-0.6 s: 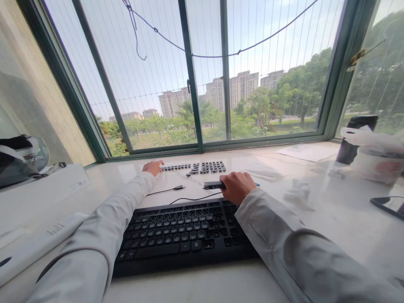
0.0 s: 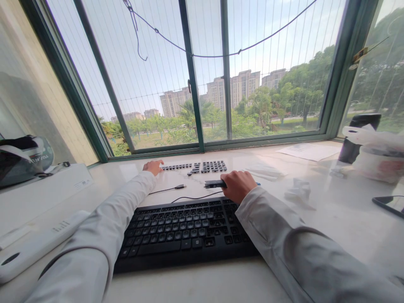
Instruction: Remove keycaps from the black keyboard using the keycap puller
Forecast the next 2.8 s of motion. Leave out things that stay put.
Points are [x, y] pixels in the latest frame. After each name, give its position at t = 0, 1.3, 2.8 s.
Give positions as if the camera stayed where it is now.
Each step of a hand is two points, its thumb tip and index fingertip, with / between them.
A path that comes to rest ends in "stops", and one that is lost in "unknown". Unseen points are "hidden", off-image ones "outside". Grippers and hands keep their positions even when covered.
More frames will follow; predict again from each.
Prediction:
dark keycap puller with brush: [217, 183] [222, 162] [161, 184]
left hand: [163, 170]/[163, 165] [153, 207]/[156, 203] [146, 215]/[149, 212]
right hand: [224, 185]/[226, 184] [209, 155]/[215, 168] [150, 182]/[152, 192]

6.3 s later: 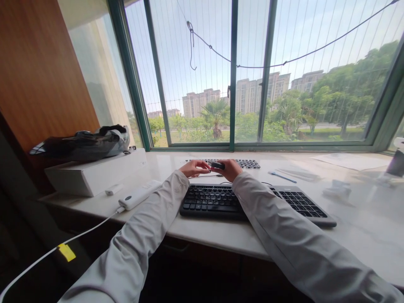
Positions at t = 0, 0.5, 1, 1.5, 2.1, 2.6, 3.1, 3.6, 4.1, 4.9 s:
dark keycap puller with brush: [218, 166] [217, 166] [218, 163] [218, 163] [224, 155] [211, 158] [243, 168] [251, 175] [249, 177] [248, 178]
small black keycap: [209, 169] [210, 169] [210, 167] [211, 166] [209, 161] [205, 165] [196, 163] [189, 162] hidden hidden
left hand: [211, 172]/[210, 170] [212, 169]/[211, 170] [211, 170]/[210, 165] [212, 169]/[210, 163] [208, 164]/[208, 161] [205, 168]/[207, 163] [196, 174]/[197, 172] [192, 165]/[193, 162] [194, 163]/[195, 161] [196, 161]/[197, 160]
right hand: [212, 170]/[215, 171] [211, 173]/[213, 166] [212, 169]/[215, 166] [213, 168]/[215, 166] [219, 156]/[220, 158] [212, 163]/[215, 161] [249, 170]/[250, 171] [259, 176]/[259, 177] stops

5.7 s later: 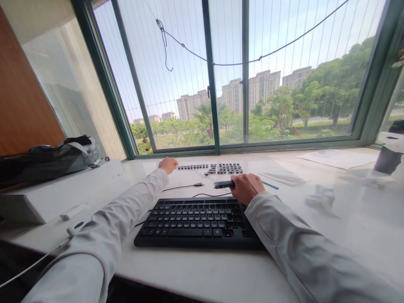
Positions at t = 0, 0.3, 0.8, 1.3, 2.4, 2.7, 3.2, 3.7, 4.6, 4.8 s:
dark keycap puller with brush: [225, 184] [226, 184] [226, 179] hidden [179, 177] [179, 177] [179, 178] [170, 178] [166, 183] [166, 183]
left hand: [177, 167]/[178, 165] [179, 177]/[179, 178] [167, 186]/[167, 189] [169, 192]/[170, 193] [169, 201]/[171, 200] [168, 201]/[168, 201] [168, 201]/[166, 204] [166, 212]/[173, 203] stops

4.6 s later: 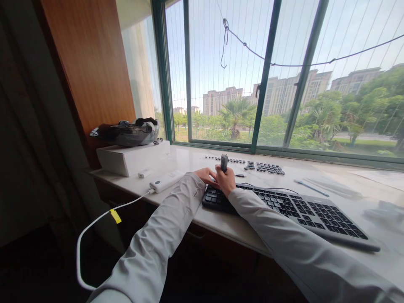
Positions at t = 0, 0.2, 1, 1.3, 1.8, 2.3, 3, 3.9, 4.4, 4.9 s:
dark keycap puller with brush: [224, 166] [225, 166] [238, 163] [237, 163] [240, 163] [241, 154] [227, 163] [224, 163] stops
small black keycap: hidden hidden hidden hidden [225, 181] [219, 170] [220, 170] [219, 167] [220, 168] [218, 170]
left hand: [219, 188]/[220, 185] [219, 189]/[221, 185] [222, 186]/[221, 182] [223, 189]/[224, 182] [225, 184]/[223, 179] [222, 173]/[220, 168] [223, 172]/[220, 168] [221, 169]/[219, 166] [222, 170]/[219, 167] [219, 173]/[218, 169]
right hand: [217, 165]/[219, 176] [217, 166]/[219, 176] [229, 159]/[230, 169] [228, 160]/[230, 168] [233, 156]/[233, 165] [232, 155]/[233, 162] [227, 167]/[228, 168] [226, 169]/[227, 168] [224, 169]/[223, 170] [224, 167]/[227, 169]

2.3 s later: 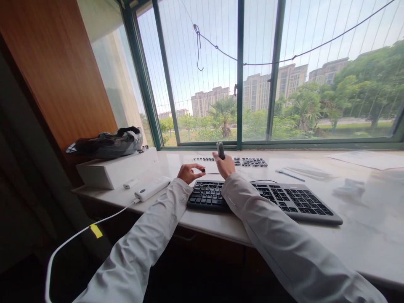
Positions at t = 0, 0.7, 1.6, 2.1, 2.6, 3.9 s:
dark keycap puller with brush: [221, 152] [210, 162] [207, 163] [207, 164] [207, 166] [246, 167]
small black keycap: [203, 170] [204, 170] [202, 168] [204, 168] [203, 171] [191, 165]
left hand: [206, 173]/[204, 169] [206, 172]/[204, 169] [204, 169]/[202, 166] [205, 170]/[203, 167] [204, 174]/[203, 170] [193, 167]/[190, 164]
right hand: [212, 154]/[215, 161] [210, 167]/[212, 167] [210, 169]/[211, 168] [208, 169]/[208, 170] [207, 167]/[211, 169] [249, 171]/[251, 171]

